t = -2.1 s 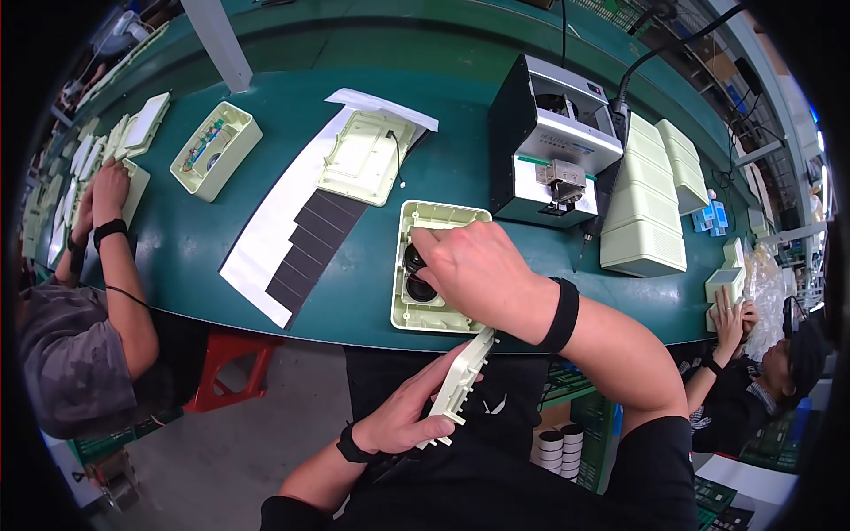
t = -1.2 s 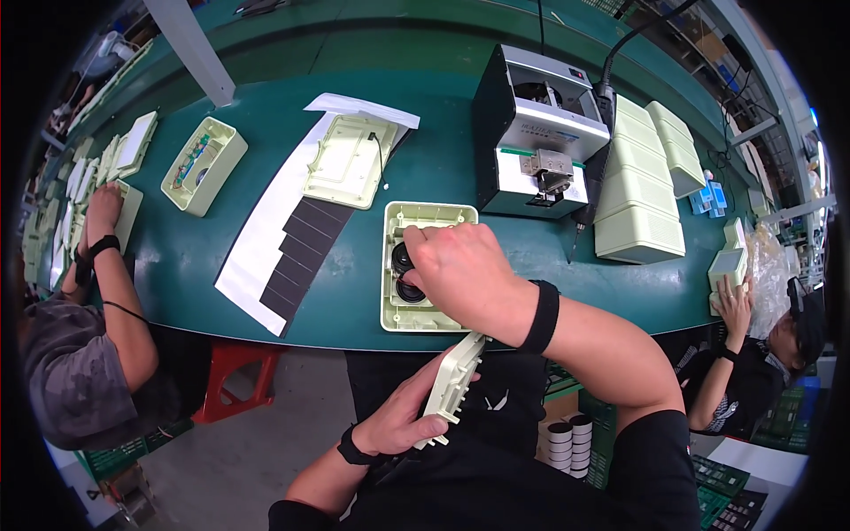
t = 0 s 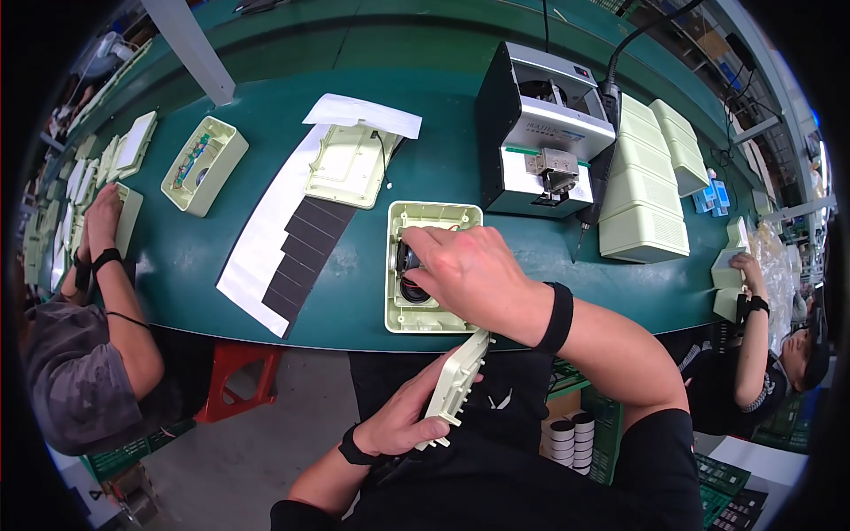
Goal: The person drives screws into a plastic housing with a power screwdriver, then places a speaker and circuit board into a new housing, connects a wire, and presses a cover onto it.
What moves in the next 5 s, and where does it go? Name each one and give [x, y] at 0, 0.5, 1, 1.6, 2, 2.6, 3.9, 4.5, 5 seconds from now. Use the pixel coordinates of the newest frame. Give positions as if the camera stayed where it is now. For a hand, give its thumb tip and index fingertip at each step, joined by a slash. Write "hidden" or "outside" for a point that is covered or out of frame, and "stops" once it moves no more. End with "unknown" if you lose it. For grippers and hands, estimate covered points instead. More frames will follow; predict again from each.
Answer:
pale green plastic housing: [433, 268] [433, 268] [433, 268] [433, 268] [433, 268] [433, 268] [433, 268] [433, 268] [404, 272]
pale green cover with white panel: hidden [457, 383] [455, 386] [451, 387] [449, 386] [435, 347] [485, 285] [492, 256] [448, 262]
right hand: [417, 277]/[418, 246] [413, 276]/[409, 247] [415, 273]/[414, 249] [422, 269]/[418, 244] [419, 270]/[416, 257] [493, 299]/[486, 264] [493, 363]/[467, 225] [494, 369]/[473, 185] [456, 339]/[414, 208]

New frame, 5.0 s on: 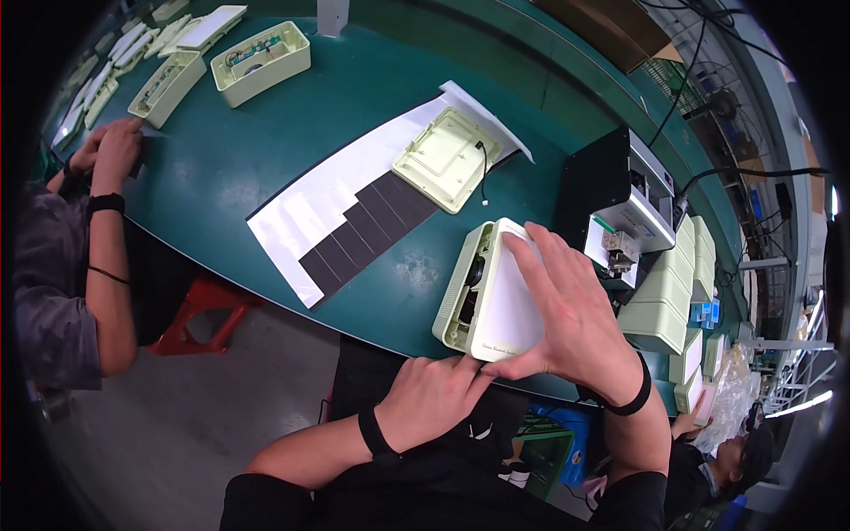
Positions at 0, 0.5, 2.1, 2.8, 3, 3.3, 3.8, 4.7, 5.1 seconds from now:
pale green plastic housing: [471, 289] [471, 288] [509, 307] [540, 346] [539, 343] [533, 332] [549, 345] [534, 334] [542, 342]
pale green cover with white panel: [509, 295] [510, 291] [493, 350] [518, 381] [515, 378] [511, 367] hidden hidden hidden
black power screwdriver: [664, 246] [664, 246] [664, 246] [664, 246] [664, 246] [664, 246] [664, 246] [664, 246] [632, 245]
left hand: [489, 379]/[470, 370] [497, 380]/[478, 366] [489, 329]/[456, 272] [515, 383]/[490, 295] [509, 374]/[484, 305] [509, 357]/[478, 297] [534, 373]/[552, 319] [467, 367]/[512, 343] [494, 373]/[537, 306]
right hand: [493, 368]/[513, 236] [496, 361]/[511, 235] [524, 368]/[562, 305] [548, 389]/[560, 330] [550, 381]/[557, 330] [549, 367]/[558, 322] [555, 359]/[596, 330] [640, 318]/[671, 299] [656, 189]/[642, 202]

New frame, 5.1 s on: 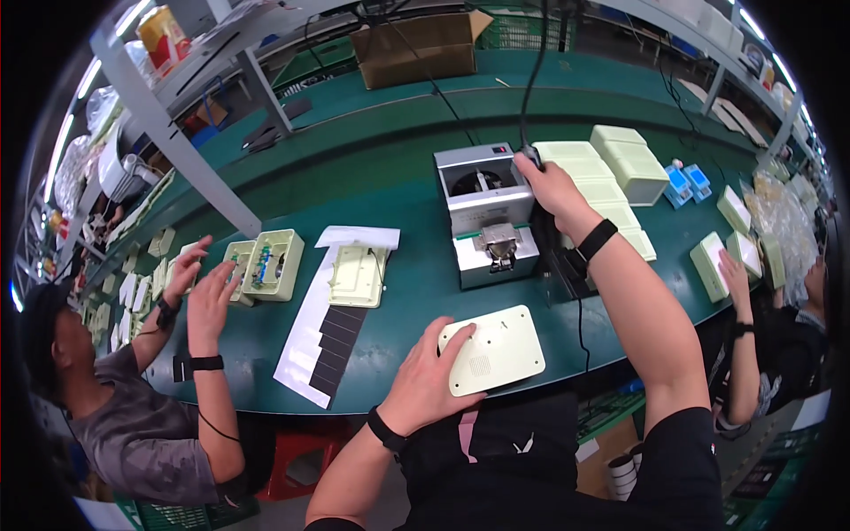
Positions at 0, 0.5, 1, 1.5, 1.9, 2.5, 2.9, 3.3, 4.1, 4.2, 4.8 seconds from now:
pale green plastic housing: [491, 350] [486, 321] [475, 324] [475, 324] [475, 325] [503, 328] [507, 324] [494, 334] [508, 321] stops
black power screwdriver: [545, 212] [576, 220] [539, 161] [537, 186] [528, 217] [549, 175] [537, 209] [494, 233] [553, 172] [546, 169] [564, 222]
left hand: [478, 394]/[468, 328] [475, 366]/[449, 295] [469, 371]/[417, 297] [466, 371]/[418, 298] [468, 371]/[419, 299] [491, 373]/[452, 299] [497, 363]/[460, 290] stops
right hand: [514, 157]/[530, 170] [561, 199]/[561, 200] [501, 146]/[506, 150] [503, 177]/[507, 185] [489, 220]/[498, 218] [521, 160]/[524, 165] [498, 205]/[498, 189] [442, 247]/[450, 233] [514, 158]/[516, 158] [512, 154]/[515, 156] [518, 226]/[523, 212]

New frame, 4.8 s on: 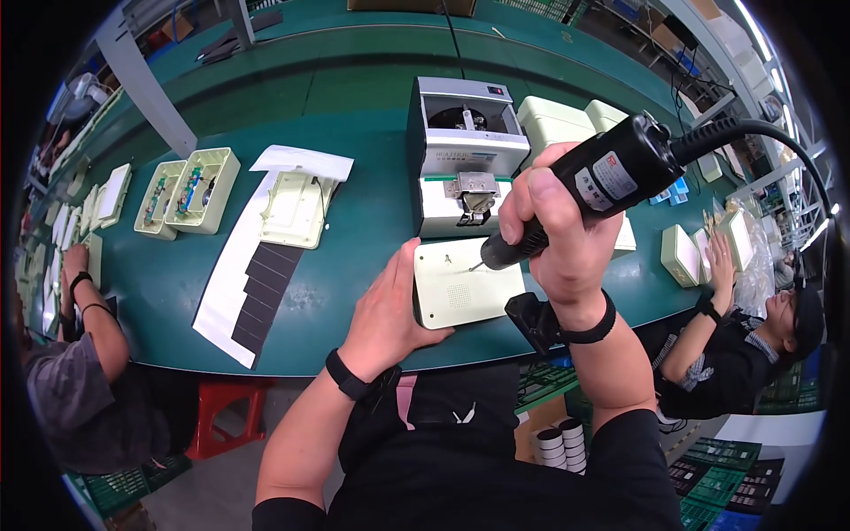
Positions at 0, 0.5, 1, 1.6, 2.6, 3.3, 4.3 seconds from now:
pale green plastic housing: [467, 283] [457, 281] [464, 285] [434, 286] [466, 289] [480, 281] [569, 306]
black power screwdriver: [584, 190] [543, 207] [569, 122] [532, 288] [575, 127] [638, 273] [743, 274]
left hand: [445, 329]/[416, 240] [447, 329]/[417, 240] [445, 326]/[414, 241] [446, 323]/[415, 241] [446, 326]/[417, 241] [443, 327]/[415, 241] [450, 327]/[446, 258]
right hand: [529, 179]/[533, 164] [490, 205]/[501, 194] [540, 92]/[540, 93] [444, 307]/[469, 255] [543, 100]/[544, 95] [590, 257]/[601, 235] [754, 254]/[734, 230]

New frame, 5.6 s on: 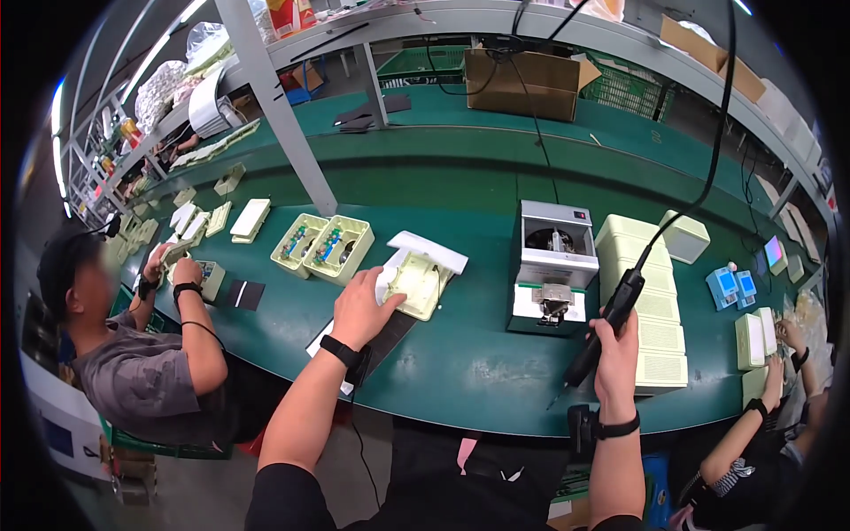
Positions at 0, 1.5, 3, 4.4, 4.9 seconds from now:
black power screwdriver: [604, 329] [592, 304] stops
left hand: [401, 299]/[380, 272] [414, 352]/[387, 324] [431, 376]/[402, 329] [371, 319]/[353, 287] [353, 284]/[342, 265]
right hand: [597, 322]/[611, 299] [441, 62]/[440, 52] outside [432, 313]/[433, 286] [422, 311]/[420, 293]

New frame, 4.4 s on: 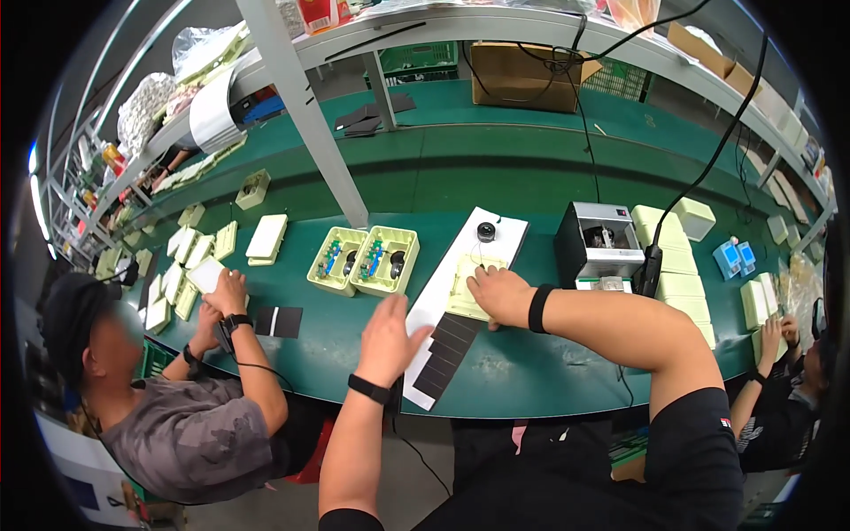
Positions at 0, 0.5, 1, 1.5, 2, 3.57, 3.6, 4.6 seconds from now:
pale green cover with white panel: [475, 285] [471, 284] [476, 275] [490, 303] [544, 368] [646, 381] [643, 380] [601, 422]
pale green plastic housing: [385, 260] [385, 260] [385, 260] [385, 260] [382, 260] [598, 362] stops
left hand: [432, 331]/[407, 301] [401, 297]/[388, 279] [462, 358]/[450, 324] [457, 350]/[442, 320] [389, 294]/[376, 279] [544, 406]/[552, 356] [553, 413]/[556, 357] [552, 436]/[557, 423]
right hand: [487, 316]/[484, 290] [477, 315]/[472, 298] [465, 306]/[460, 290] [486, 346]/[484, 335] [547, 422]/[544, 396] [673, 399]/[677, 375] [672, 398]/[674, 374] [625, 433]/[620, 398]

